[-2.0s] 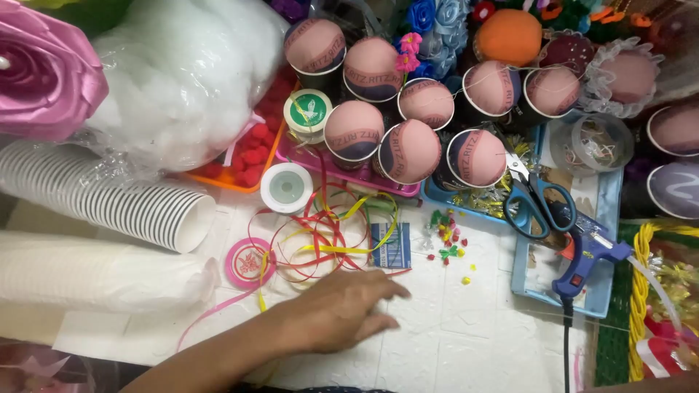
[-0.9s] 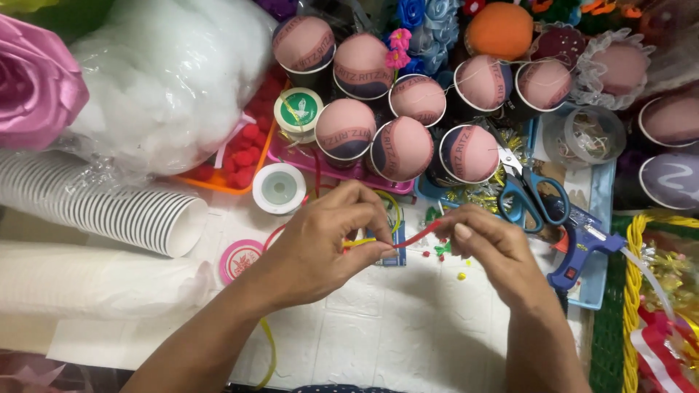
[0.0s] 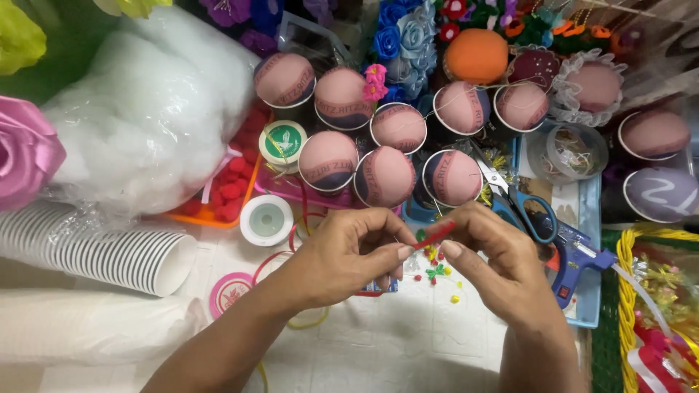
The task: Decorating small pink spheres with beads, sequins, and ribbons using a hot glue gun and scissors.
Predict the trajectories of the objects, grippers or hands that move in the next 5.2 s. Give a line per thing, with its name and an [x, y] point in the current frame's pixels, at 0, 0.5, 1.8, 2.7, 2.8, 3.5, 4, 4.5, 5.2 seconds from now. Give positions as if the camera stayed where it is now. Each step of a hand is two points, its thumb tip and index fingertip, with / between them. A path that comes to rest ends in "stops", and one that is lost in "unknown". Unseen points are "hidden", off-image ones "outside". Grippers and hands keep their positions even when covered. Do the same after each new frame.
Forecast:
thin red ribbon: [428, 237] [426, 241] [420, 254] [420, 249] [418, 249] [427, 253] [425, 254] [418, 247] [423, 246]
left hand: [410, 249]/[413, 250] [413, 245]/[415, 253] [420, 253]/[425, 258] [419, 252]/[420, 254] [416, 254]/[420, 255] [412, 262]/[428, 261] [405, 264]/[428, 259] [421, 253]/[415, 267] [416, 249]/[418, 258]
right hand: [443, 242]/[428, 237] [439, 240]/[437, 246] [430, 243]/[433, 255] [434, 245]/[419, 242] [428, 246]/[420, 240] [439, 227]/[439, 245] [430, 234]/[432, 250] [424, 237]/[429, 252] [432, 233]/[433, 251]

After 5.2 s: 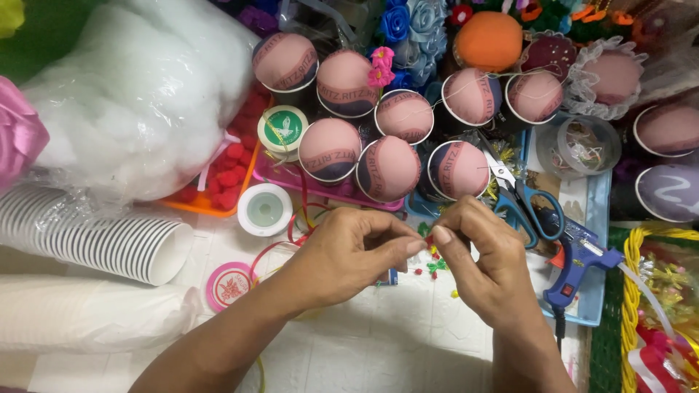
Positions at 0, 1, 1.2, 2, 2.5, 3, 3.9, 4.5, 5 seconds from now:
thin red ribbon: [428, 240] [423, 234] [421, 230] [435, 257] [349, 263] [343, 254] [339, 291] [147, 370] [257, 262]
needle with pale thread: hidden hidden hidden hidden hidden hidden [380, 284] [340, 252] [432, 282]
left hand: [421, 243]/[422, 252] [418, 242]/[416, 253] [415, 239]/[412, 248] [424, 262]/[424, 277] [344, 248]/[347, 257] [344, 246]/[348, 257] [345, 282]/[340, 293] [127, 284]/[149, 295] [170, 216]/[172, 210]
right hand: [438, 227]/[438, 246] [450, 226]/[435, 231] [478, 246]/[445, 230] [500, 209]/[432, 194] [440, 265]/[430, 233] [448, 284]/[448, 273] [395, 291]/[383, 299] [529, 247]/[510, 242] unknown

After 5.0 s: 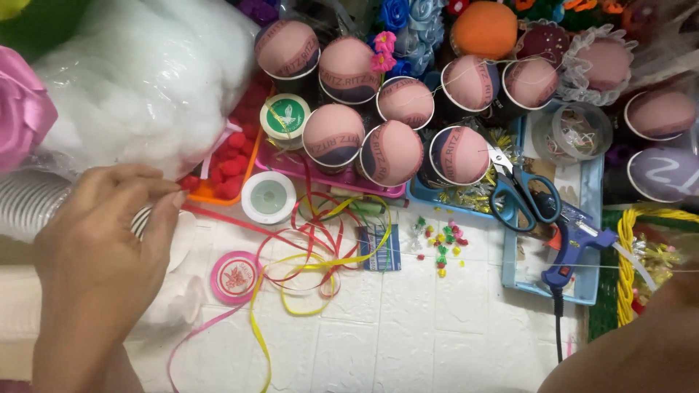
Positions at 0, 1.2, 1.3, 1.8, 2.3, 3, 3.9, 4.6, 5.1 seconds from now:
thin red ribbon: [273, 231] [252, 245] stops
needle with pale thread: [437, 260] hidden hidden hidden [432, 200] [391, 45] [392, 102] [388, 119] [388, 119]
blue barcode card: [379, 248] [379, 248] [386, 259] [398, 268] stops
left hand: [177, 198]/[179, 193] [361, 252]/[376, 231] [377, 237]/[386, 226] [291, 236]/[301, 224] [426, 239]/[444, 254] [319, 22]/[362, 66] outside [400, 240]/[406, 210] [383, 309]/[386, 268]

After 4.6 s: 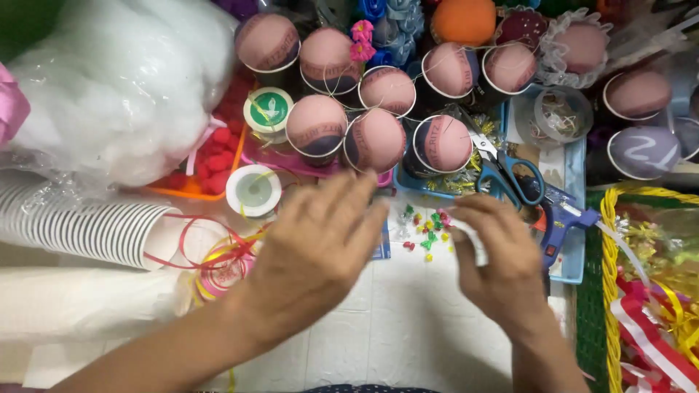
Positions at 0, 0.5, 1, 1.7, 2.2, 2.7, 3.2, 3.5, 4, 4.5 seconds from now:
small gold bow: hidden hidden hidden hidden hidden [424, 214] [404, 210] [403, 213] [398, 210] [391, 206]
blue barcode card: [380, 242] [380, 242] [380, 242] [381, 259] stops
left hand: [373, 220]/[378, 190] [369, 296]/[370, 255] [373, 262]/[366, 222] [379, 269]/[382, 236] [381, 263]/[387, 230] [386, 243]/[391, 220] [377, 223]/[381, 209] [383, 214]/[387, 210] [382, 215]/[375, 205] [385, 221]/[381, 205]
right hand: [463, 227]/[457, 212] [421, 251]/[413, 235] [409, 221]/[422, 194] [454, 171]/[466, 156] [504, 146]/[505, 142] [435, 217]/[430, 215] [440, 208]/[431, 201] [432, 214]/[423, 206] [433, 209]/[430, 206] [438, 219]/[439, 208]

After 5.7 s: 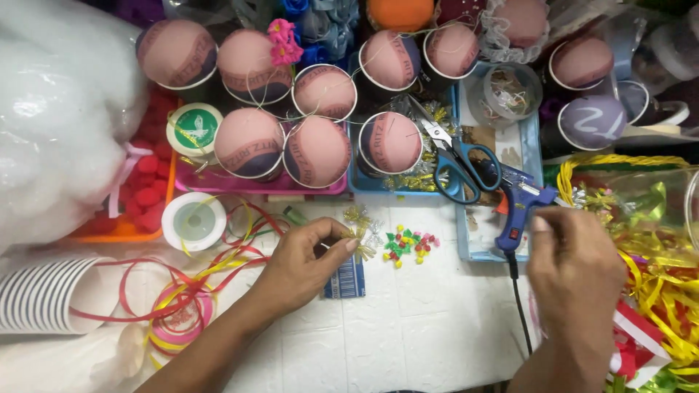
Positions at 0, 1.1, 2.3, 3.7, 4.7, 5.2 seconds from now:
blue-handled scissors: [458, 159] [458, 159] [458, 159] [366, 266] hidden hidden
blue hot glue gun: [520, 199] [520, 199] [520, 199] [520, 199] [553, 191] [566, 190]
left hand: [353, 241]/[351, 249] [355, 249]/[353, 255] [358, 251]/[355, 259] [370, 265]/[392, 253] unknown
right hand: [529, 224]/[528, 220] [498, 268]/[518, 236] [503, 223]/[524, 215] [393, 319]/[394, 292] [537, 240]/[542, 212] [546, 250]/[543, 213]

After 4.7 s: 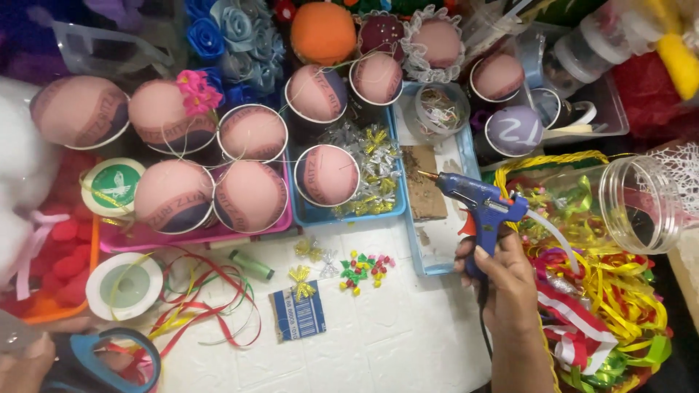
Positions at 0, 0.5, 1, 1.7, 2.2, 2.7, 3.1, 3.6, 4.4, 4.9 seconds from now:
blue hot glue gun: [484, 205] [493, 204] [500, 202] [669, 110] [561, 212] [473, 217] [465, 222] stops
small gold bow: [301, 283] [301, 283] [301, 283] [301, 283] [301, 283] [301, 283] [301, 283] [301, 286] [298, 311] [313, 299]
right hand: [478, 252]/[481, 223] [485, 264]/[480, 225] [487, 266]/[486, 223] [632, 175]/[620, 159] [552, 258]/[567, 229] [472, 248]/[490, 226] [498, 265]/[509, 244] [327, 287]/[328, 280] [318, 312]/[319, 314] [337, 310]/[340, 297]

